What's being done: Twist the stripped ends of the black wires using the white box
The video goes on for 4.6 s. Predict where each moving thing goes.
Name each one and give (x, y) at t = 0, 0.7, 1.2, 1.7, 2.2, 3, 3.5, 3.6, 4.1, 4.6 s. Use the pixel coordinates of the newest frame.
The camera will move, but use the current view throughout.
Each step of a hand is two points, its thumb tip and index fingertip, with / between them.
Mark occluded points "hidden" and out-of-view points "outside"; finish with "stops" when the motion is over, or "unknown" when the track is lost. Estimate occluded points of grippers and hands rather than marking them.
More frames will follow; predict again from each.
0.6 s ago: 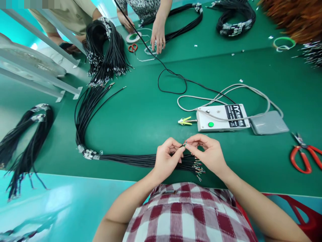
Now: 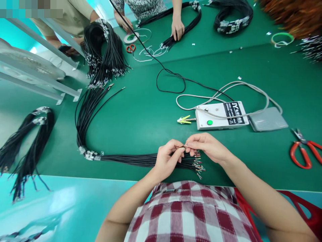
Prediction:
black wire with stripped end: (181, 148) (180, 141) (178, 135) (171, 127) (172, 122) (173, 121) (165, 119) (164, 121) (149, 118) (149, 118)
left hand: (184, 148)/(183, 150) (187, 140)/(185, 141) (182, 132)/(181, 135) (175, 124)/(174, 127) (175, 119)/(174, 122) (175, 119)/(175, 122) (169, 119)/(167, 119) (169, 123)/(166, 118) (127, 110)/(112, 102) (173, 151)/(176, 153)
right hand: (186, 145)/(186, 149) (185, 141)/(187, 145) (190, 136)/(189, 134) (188, 122)/(188, 120) (191, 117)/(190, 121) (215, 134)/(214, 134) (212, 137)/(210, 137) (209, 144)/(205, 143) (201, 154)/(198, 150) (203, 149)/(200, 145)

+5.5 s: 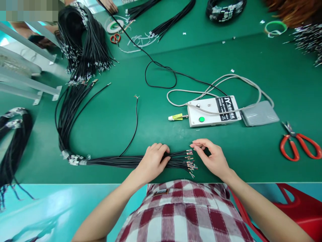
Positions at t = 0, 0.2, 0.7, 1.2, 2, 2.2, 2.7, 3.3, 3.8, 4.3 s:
black wire with stripped end: hidden hidden (175, 152) (174, 147) (173, 148) (174, 147) (173, 148) (170, 146) (167, 144) (166, 142)
left hand: (167, 156)/(169, 155) (166, 153)/(167, 155) (180, 151)/(180, 153) (175, 148)/(180, 150) (177, 148)/(177, 150) (177, 147)/(176, 149) (178, 148)/(175, 146) (174, 145)/(175, 143) (170, 138)/(168, 138) (171, 140)/(169, 136)
right hand: (195, 146)/(193, 144) (196, 146)/(193, 143) (190, 157)/(185, 154) (186, 142)/(183, 141) (179, 146)/(178, 148) (183, 142)/(180, 145) (176, 145)/(177, 147) (173, 145)/(176, 148) (176, 141)/(175, 138) (168, 142)/(171, 144)

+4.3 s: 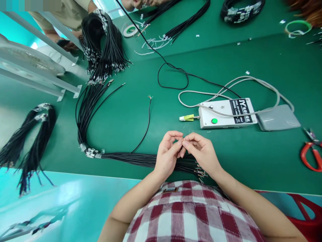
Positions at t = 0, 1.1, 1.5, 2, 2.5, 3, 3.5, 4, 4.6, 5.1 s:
black wire with stripped end: (179, 141) (184, 143) (182, 142) (182, 141) (183, 139) (176, 131) (172, 120) (174, 119) (175, 119) (159, 115)
left hand: (184, 139)/(181, 135) (191, 143)/(188, 140) (185, 137)/(184, 139) (190, 138)/(187, 139) (186, 136)/(188, 137) (180, 128)/(181, 131) (177, 119)/(176, 120) (178, 117)/(178, 119) (178, 118)/(178, 119) (159, 109)/(158, 111)
right hand: (181, 141)/(184, 144) (185, 144)/(188, 146) (185, 141)/(187, 146) (188, 140)/(190, 145) (195, 137)/(194, 140) (188, 126)/(190, 128) (193, 116)/(193, 120) (192, 115)/(192, 122) (221, 131)/(219, 130) (218, 134)/(217, 133)

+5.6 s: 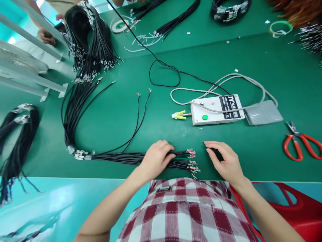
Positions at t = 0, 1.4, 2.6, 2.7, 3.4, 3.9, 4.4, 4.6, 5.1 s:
black wire with stripped end: hidden (162, 152) (175, 157) (175, 159) (177, 153) (182, 158) (178, 156) (179, 157) (174, 156)
red-handled scissors: (299, 139) (299, 139) (223, 135) (214, 134) (201, 140) (197, 140) (197, 145) (201, 141) (201, 144)
left hand: (170, 150)/(171, 148) (167, 155)/(162, 155) (184, 157)/(180, 158) (186, 162)/(178, 162) (183, 153)/(181, 154) (185, 157)/(187, 163) (179, 153)/(182, 161) (182, 154)/(184, 162) (176, 153)/(179, 163)
right hand: (209, 150)/(206, 147) (198, 175)/(192, 172) unknown

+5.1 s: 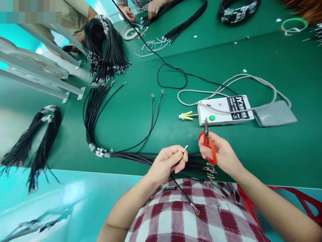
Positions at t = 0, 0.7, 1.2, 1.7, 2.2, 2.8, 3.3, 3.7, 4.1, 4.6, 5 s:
black wire with stripped end: (182, 153) (184, 152) (185, 152) (186, 154) (182, 167) (183, 171) (194, 173) (192, 155) (194, 154) (196, 155) (200, 160)
red-handled scissors: (208, 143) (204, 162) (206, 161) (207, 171) (209, 187) (209, 179) (220, 161) (242, 157) (230, 151) (233, 151) (223, 157)
left hand: (184, 151)/(186, 160) (187, 149)/(188, 159) (187, 149)/(188, 159) (192, 152)/(188, 161) (196, 169)/(188, 172) (200, 172)/(193, 177) (199, 174)/(194, 177) (194, 154)/(193, 158) (204, 155)/(193, 157) (201, 154)/(195, 160) (202, 160)/(201, 166)
right hand: (195, 150)/(201, 147) (196, 171)/(210, 164) (196, 168)/(212, 163) unknown

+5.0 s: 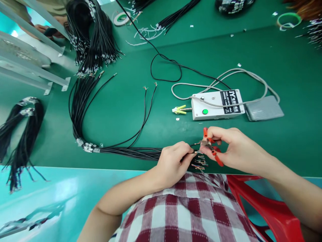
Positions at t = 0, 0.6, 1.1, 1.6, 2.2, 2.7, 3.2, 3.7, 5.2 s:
black wire with stripped end: (191, 153) (184, 157) (187, 147) (187, 144) (189, 145) (187, 145) (185, 143) (184, 144) (185, 140)
red-handled scissors: (209, 145) (193, 156) (208, 145) (211, 146) (212, 140) (212, 140) (209, 166) (206, 163) (321, 135)
left hand: (193, 153)/(192, 159) (202, 159)/(195, 160) (194, 146)/(191, 147) (192, 143)/(189, 142) (194, 146)/(193, 139) (189, 142)/(187, 143) (186, 139)/(185, 142) (186, 141)/(183, 143) (190, 141)/(190, 143)
right hand: (205, 150)/(209, 149) (196, 149)/(196, 154) (193, 146)/(201, 146) (192, 145)/(201, 145) (194, 141)/(201, 142) (201, 140)/(204, 142) (196, 156)/(206, 181) (193, 151)/(209, 176) (240, 140)/(237, 126)

